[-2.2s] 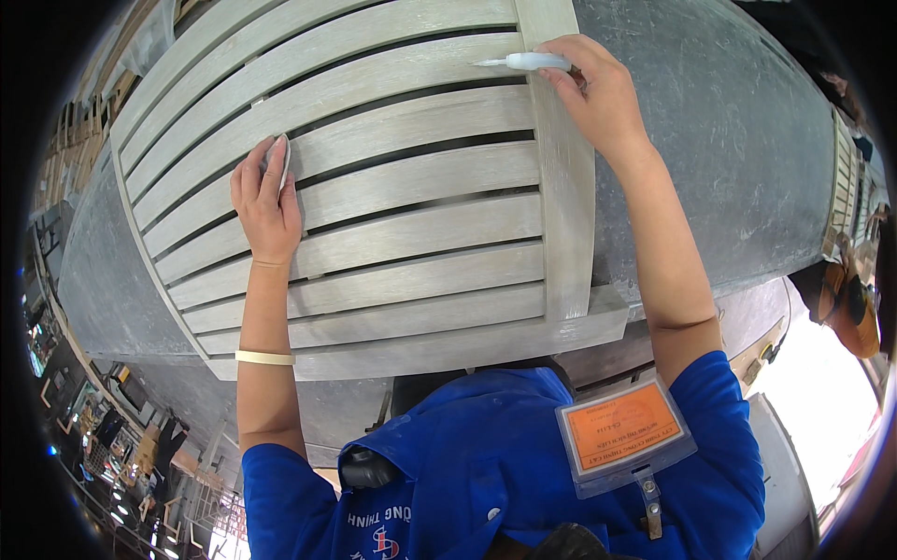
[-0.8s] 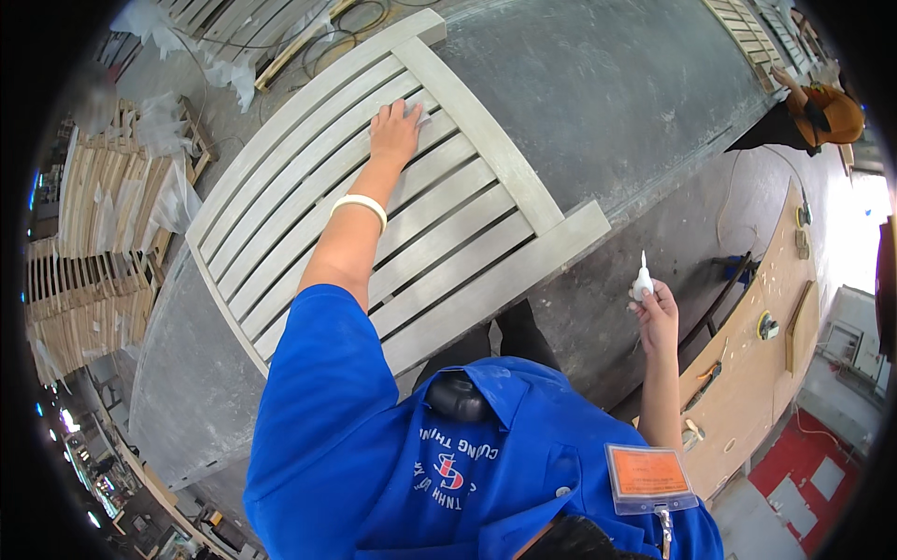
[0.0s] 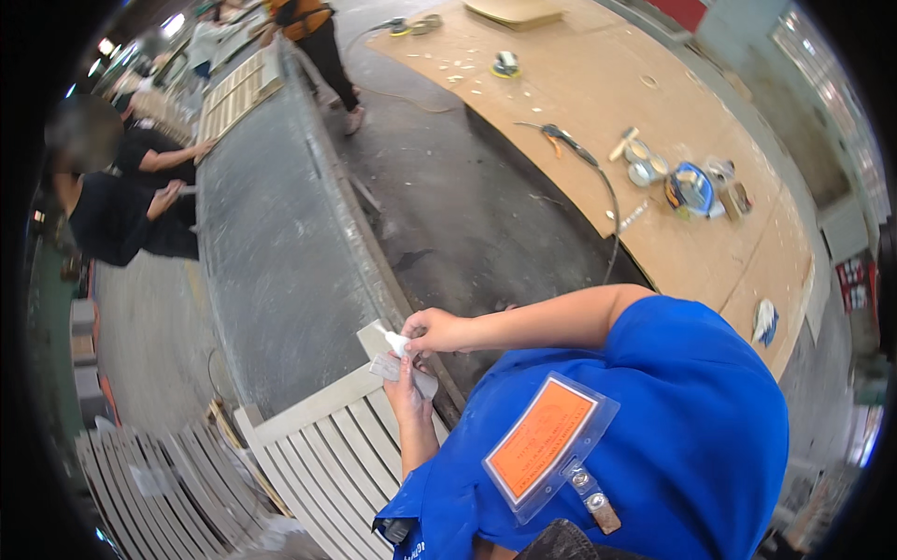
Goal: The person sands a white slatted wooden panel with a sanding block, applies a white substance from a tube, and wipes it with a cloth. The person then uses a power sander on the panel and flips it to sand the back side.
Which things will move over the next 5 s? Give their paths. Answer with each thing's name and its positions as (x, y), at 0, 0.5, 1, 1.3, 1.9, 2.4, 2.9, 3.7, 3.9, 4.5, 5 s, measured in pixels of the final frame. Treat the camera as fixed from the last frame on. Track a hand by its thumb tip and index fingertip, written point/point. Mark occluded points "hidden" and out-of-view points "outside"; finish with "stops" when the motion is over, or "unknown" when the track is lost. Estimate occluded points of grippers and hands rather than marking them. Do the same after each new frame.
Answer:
small white glue bottle: (398, 343) (420, 269) (458, 237) (466, 238) (369, 412) (362, 511) (372, 521) stops
folded grey sandpaper: (404, 374) (417, 293) (448, 250) (456, 255) (383, 430) (380, 512) stops
left hand: (404, 354)/(396, 346) (424, 274)/(420, 275) (462, 239)/(453, 243) (468, 242)/(461, 247) (377, 414)/(375, 415) (367, 511)/(362, 508) (376, 522)/(372, 517) (379, 526)/(374, 524) stops
right hand: (405, 347)/(403, 341) (604, 157)/(603, 157) (654, 180)/(654, 185) (653, 177)/(655, 181) (535, 128)/(535, 128) (317, 408)/(312, 407) (312, 437)/(310, 442) (328, 433)/(311, 442) (330, 436)/(314, 444) (334, 441)/(317, 450) (334, 441)/(318, 451)

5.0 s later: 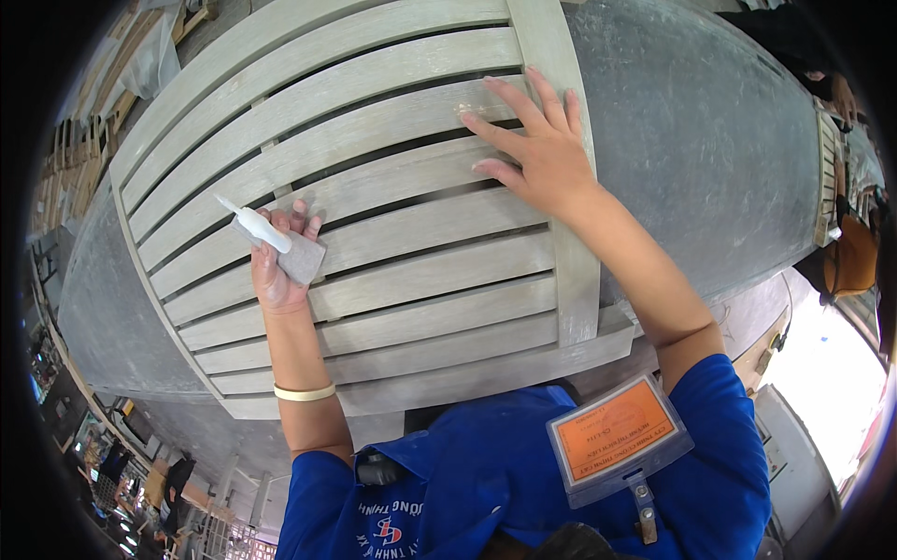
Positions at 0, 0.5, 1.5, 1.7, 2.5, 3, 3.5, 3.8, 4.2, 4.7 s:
small white glue bottle: (261, 228) (258, 227) (562, 130) (576, 118) (559, 119) (558, 119) (554, 118) (553, 117) (548, 117) (545, 115)
folded grey sandpaper: (294, 255) (293, 253) (299, 198) (293, 196) stops
left hand: (267, 249)/(263, 215) (266, 249)/(262, 214) (336, 183)/(299, 175) (323, 183)/(294, 175) (319, 182)/(299, 179) (318, 184)/(293, 177) (319, 184)/(299, 179) stops
right hand: (483, 166)/(469, 118) (464, 177)/(453, 111) (545, 150)/(548, 136) (577, 127)/(580, 118) (565, 128)/(568, 120) (562, 127)/(567, 119) (557, 127)/(563, 118) (552, 128)/(560, 119) (547, 127)/(557, 115) (544, 127)/(553, 114)

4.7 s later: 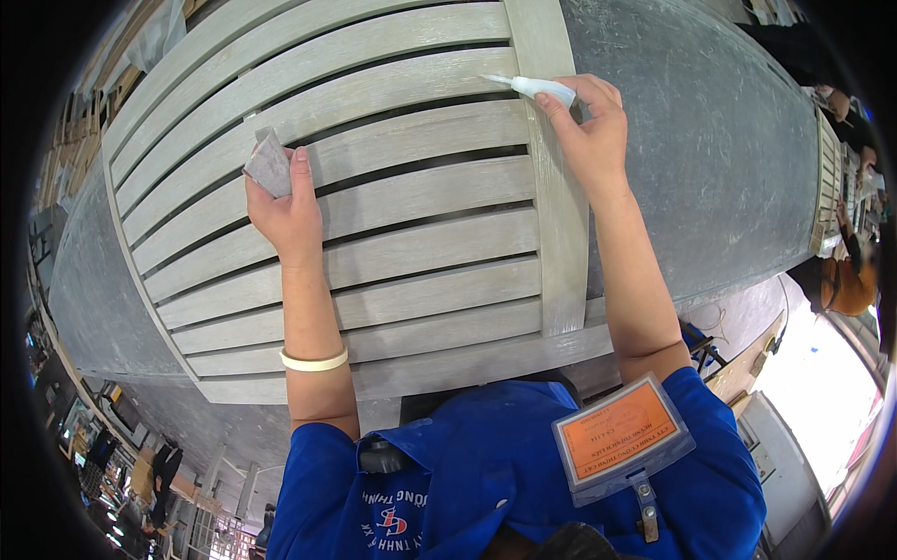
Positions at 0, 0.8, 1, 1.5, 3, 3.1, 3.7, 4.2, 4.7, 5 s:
small white glue bottle: (540, 88) (526, 89) (521, 90) (586, 88) (556, 91) (560, 90) (581, 100) stops
folded grey sandpaper: (269, 164) (268, 165) (267, 164) (321, 123) (455, 79) (413, 100) (467, 87) (454, 98) (459, 96) (434, 102)
left hand: (299, 152)/(285, 148) (298, 152)/(287, 150) (298, 153)/(277, 148) (331, 118)/(327, 115) (435, 118)/(463, 91) (409, 125)/(439, 94) (431, 104)/(474, 88) (427, 110)/(471, 95) (438, 108)/(471, 96) (422, 110)/(466, 96)
right hand: (538, 99)/(548, 88) (524, 100)/(539, 85) (521, 104)/(535, 88) (585, 93)/(581, 90) (556, 98)/(560, 93) (560, 99)/(563, 94) (578, 105)/(579, 100) stops

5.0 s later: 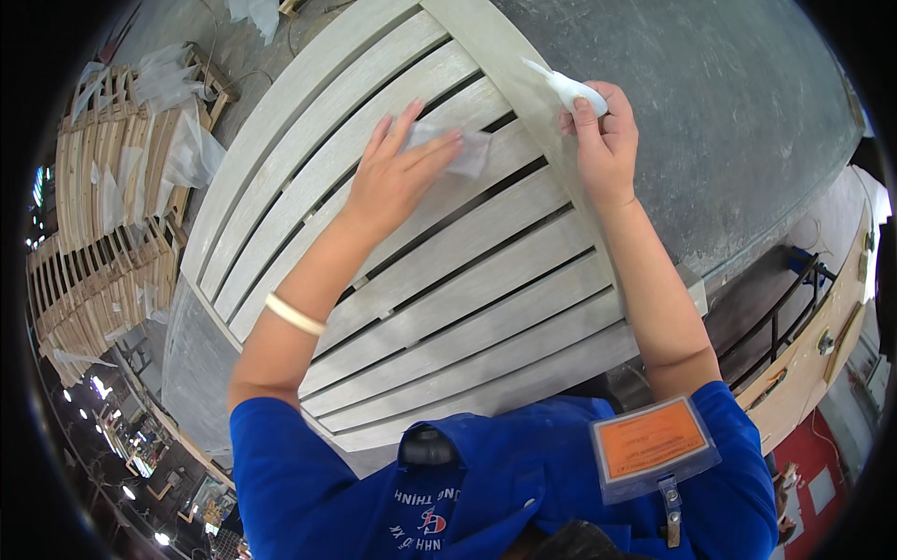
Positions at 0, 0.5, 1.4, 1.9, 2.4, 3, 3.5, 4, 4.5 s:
small white glue bottle: (573, 92) (573, 93) (573, 95) (572, 95) (575, 95) (590, 86) (589, 85) (590, 77) (590, 75)
folded grey sandpaper: (451, 148) (491, 121) (457, 144) (431, 162) (350, 204) (351, 204) (250, 216) (394, 64) (224, 268)
left hand: (445, 159)/(474, 133) (463, 155)/(491, 129) (445, 173)/(468, 140) (430, 184)/(451, 150) (362, 223)/(361, 202) (339, 223)/(340, 216) (263, 232)/(247, 220) (433, 71)/(422, 37) (232, 263)/(220, 259)
right hand: (575, 98)/(575, 92) (575, 98)/(574, 92) (574, 100)/(574, 94) (574, 99)/(574, 93) (579, 100)/(577, 94) (597, 93)/(590, 88) (595, 94)/(588, 89) (598, 88)/(593, 84) (597, 82)/(590, 80)

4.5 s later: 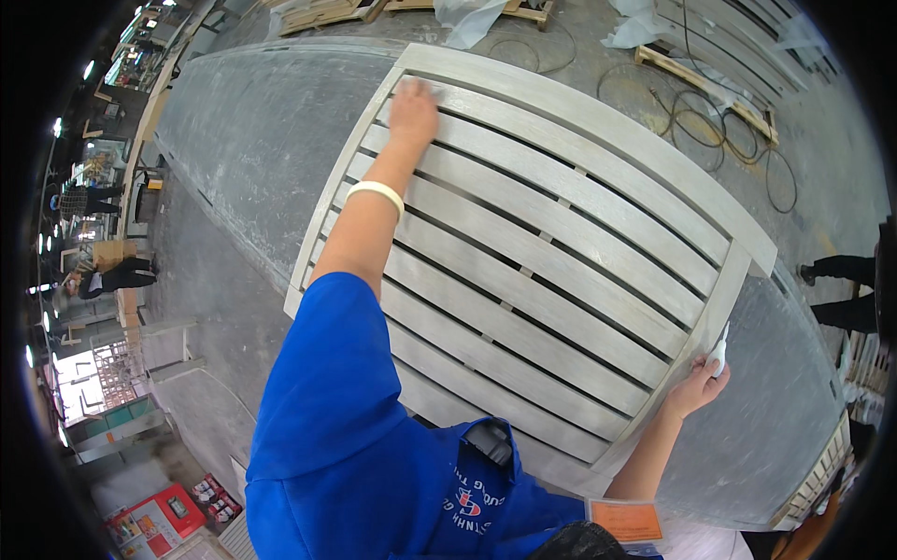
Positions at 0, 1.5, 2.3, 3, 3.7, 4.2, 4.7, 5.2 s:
folded grey sandpaper: (425, 92) (404, 86) (399, 89) (389, 111) (380, 110) (396, 114) (386, 113) (400, 109)
left hand: (435, 102)/(431, 86) (410, 90)/(403, 76) (406, 91)/(396, 80) (395, 115)/(387, 102) (388, 117)/(383, 109) (395, 121)/(388, 110) (400, 124)/(391, 112) (398, 118)/(392, 104)

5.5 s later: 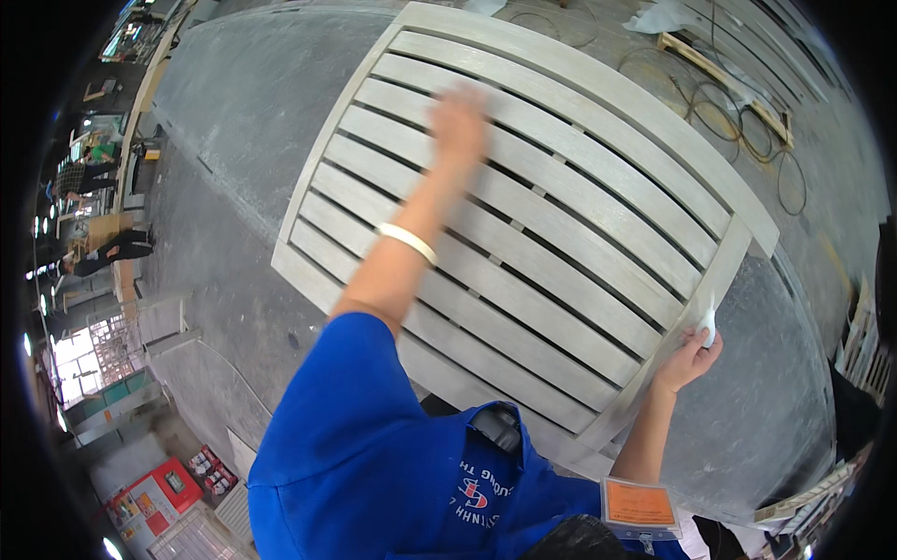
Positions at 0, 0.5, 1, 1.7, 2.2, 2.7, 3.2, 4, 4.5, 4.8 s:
small white glue bottle: (706, 325) (710, 312) (717, 312) (638, 276) (648, 278) (649, 275) (651, 276) (665, 411) (613, 449) (605, 471)
folded grey sandpaper: (474, 98) (351, 117) (429, 128) (395, 53) (340, 121) hidden hidden (390, 358) (530, 446) (580, 457)
left hand: (482, 112)/(481, 92) (370, 125)/(361, 108) (414, 136)/(417, 116) (402, 60)/(394, 55) (348, 122)/(355, 108) (398, 62)/(404, 60) (270, 286)/(276, 278) (375, 352)/(404, 347) (508, 440)/(547, 451) (563, 453)/(595, 460)
right hand: (707, 330)/(706, 323) (708, 318)/(708, 313) (711, 314)/(711, 311) (627, 275)/(633, 276) (635, 276)/(642, 280) (636, 273)/(641, 279) (637, 269)/(652, 277) (655, 409)/(657, 397) (606, 451)/(606, 442) (600, 475)/(602, 463)

